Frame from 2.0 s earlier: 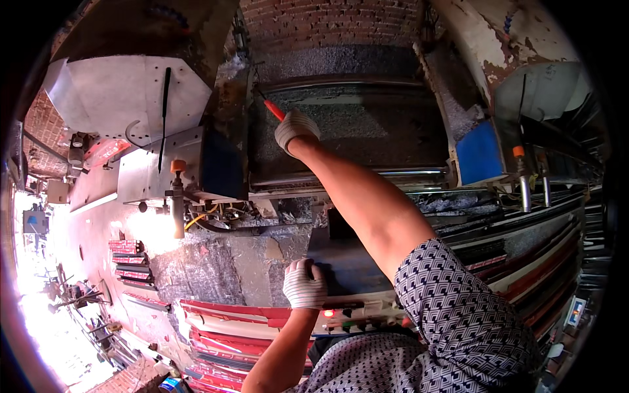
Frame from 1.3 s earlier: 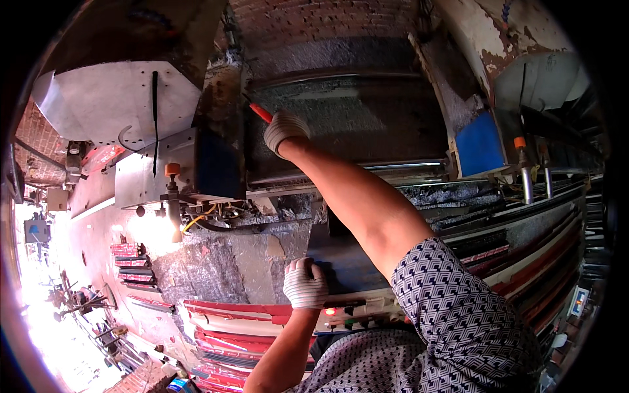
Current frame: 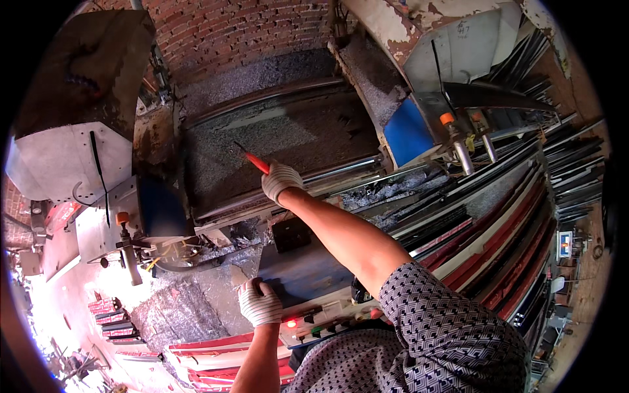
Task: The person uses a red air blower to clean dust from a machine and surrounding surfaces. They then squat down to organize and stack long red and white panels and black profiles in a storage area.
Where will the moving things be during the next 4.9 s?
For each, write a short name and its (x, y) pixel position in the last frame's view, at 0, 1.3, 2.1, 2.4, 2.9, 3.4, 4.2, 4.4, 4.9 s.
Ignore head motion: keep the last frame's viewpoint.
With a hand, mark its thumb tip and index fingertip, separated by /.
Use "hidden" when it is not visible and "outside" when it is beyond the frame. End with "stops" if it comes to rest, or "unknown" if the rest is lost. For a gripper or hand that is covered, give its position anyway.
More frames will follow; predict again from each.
red air blow gun: (258, 163) (388, 146) (379, 140) (380, 149) (378, 138) (377, 122) (375, 107) stops
right hand: (267, 174)/(271, 169) (380, 151)/(384, 156) (372, 148)/(374, 147) (374, 153)/(377, 152) (369, 143)/(370, 145) (361, 129)/(365, 131) (360, 116)/(362, 120) stops

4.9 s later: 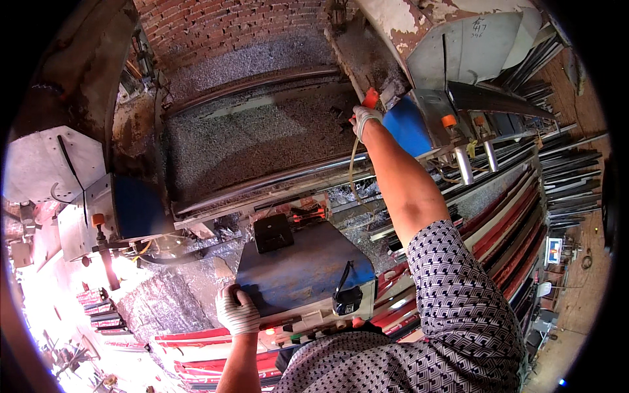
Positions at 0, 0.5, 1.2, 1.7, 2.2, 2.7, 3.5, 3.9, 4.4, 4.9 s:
red air blow gun: (370, 99) (372, 98) (378, 92) (378, 90) (372, 108) (382, 107) (379, 106) (379, 108) (381, 103) (378, 115)
right hand: (352, 108)/(355, 112) (355, 105)/(357, 112) (360, 98)/(362, 104) (363, 97)/(364, 101) (364, 121)/(362, 122) (375, 138)/(368, 135) (371, 137)/(370, 131) (361, 123)/(370, 123) (359, 125)/(361, 127) (356, 142)/(359, 144)

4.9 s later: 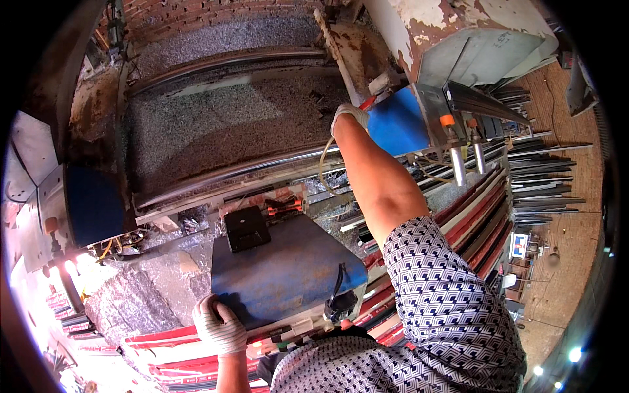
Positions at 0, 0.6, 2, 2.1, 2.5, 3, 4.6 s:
red air blow gun: (367, 104) (372, 110) (381, 107) (370, 104) (364, 92) (370, 79) (349, 129)
right hand: (340, 130)/(343, 133) (349, 137)/(351, 133) (353, 120)/(355, 124) (349, 126)/(351, 127) (341, 125)/(345, 125) (352, 91)/(361, 95) (344, 162)/(345, 162)

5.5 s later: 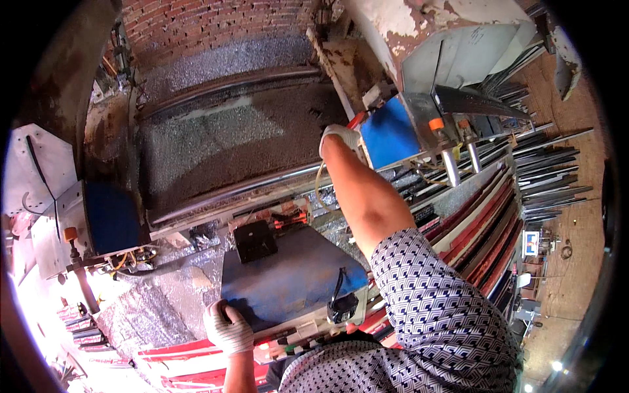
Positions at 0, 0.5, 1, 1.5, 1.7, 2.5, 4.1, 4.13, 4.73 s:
red air blow gun: (355, 121) (360, 119) (350, 103) (367, 95) (367, 104) (367, 119) (404, 282) (406, 283) (458, 296)
left hand: (224, 309)/(225, 303) (225, 309)/(226, 302) (223, 311)/(224, 305) (229, 310)/(228, 305) (230, 308)/(230, 304) (223, 310)/(224, 307) (210, 287)/(208, 282) (210, 285)/(206, 280) (203, 298)/(194, 293)
right hand: (340, 135)/(347, 135) (346, 130)/(346, 133) (340, 114)/(340, 118) (369, 142)/(362, 130) (358, 139)/(356, 135) (349, 151)/(350, 147) (398, 288)/(401, 281) (399, 291)/(402, 284) (453, 296)/(449, 296)

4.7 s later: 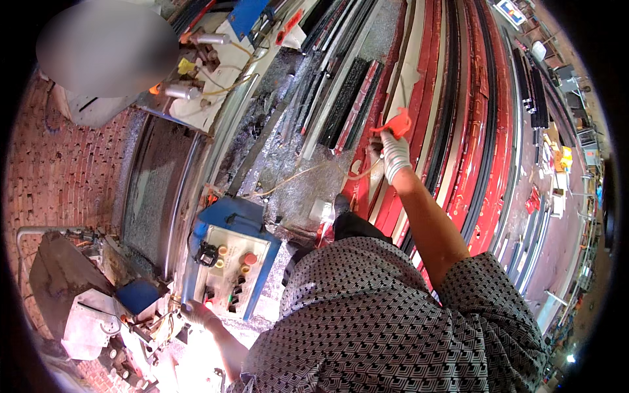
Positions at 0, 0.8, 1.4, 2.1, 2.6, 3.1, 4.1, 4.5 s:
red air blow gun: (397, 125) (385, 78) (343, 60) (332, 30) (261, 4) outside outside outside
left hand: (189, 295)/(188, 296) (204, 165)/(200, 159) (241, 53)/(240, 49) (241, 22)/(236, 25) (212, 25)/(198, 25) stops
right hand: (388, 132)/(386, 134) (371, 82)/(373, 88) (336, 69)/(336, 69) (330, 36)/(329, 40) (268, 4)/(272, 9) outside outside outside

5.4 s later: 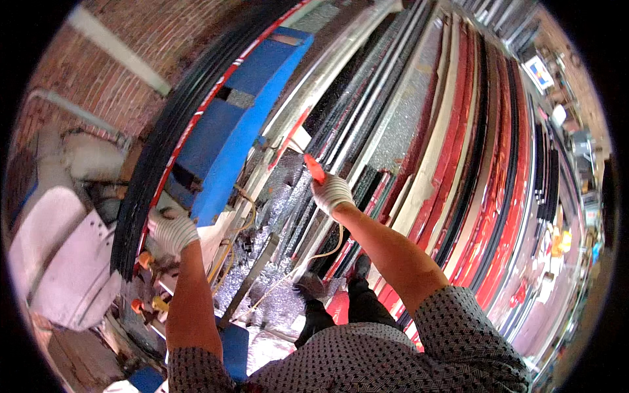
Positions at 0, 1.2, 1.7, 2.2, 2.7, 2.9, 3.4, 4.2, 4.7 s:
red air blow gun: (314, 169) (284, 177) (279, 192) (264, 183) (271, 202) (267, 203) (306, 221) (265, 267) (251, 283)
left hand: (163, 213)/(153, 211) (159, 214)/(146, 213) (158, 213)/(146, 213) (159, 213)/(149, 212) (166, 213)/(153, 209) (168, 212)/(155, 208) (169, 208)/(158, 206) (298, 353)/(297, 352) (273, 345)/(277, 343)
right hand: (312, 179)/(316, 180) (287, 187)/(291, 187) (282, 203)/(284, 202) (266, 194)/(271, 197) (268, 214)/(273, 218) (268, 217)/(273, 221) (300, 233)/(303, 238) (265, 283)/(274, 272) (252, 298)/(260, 286)

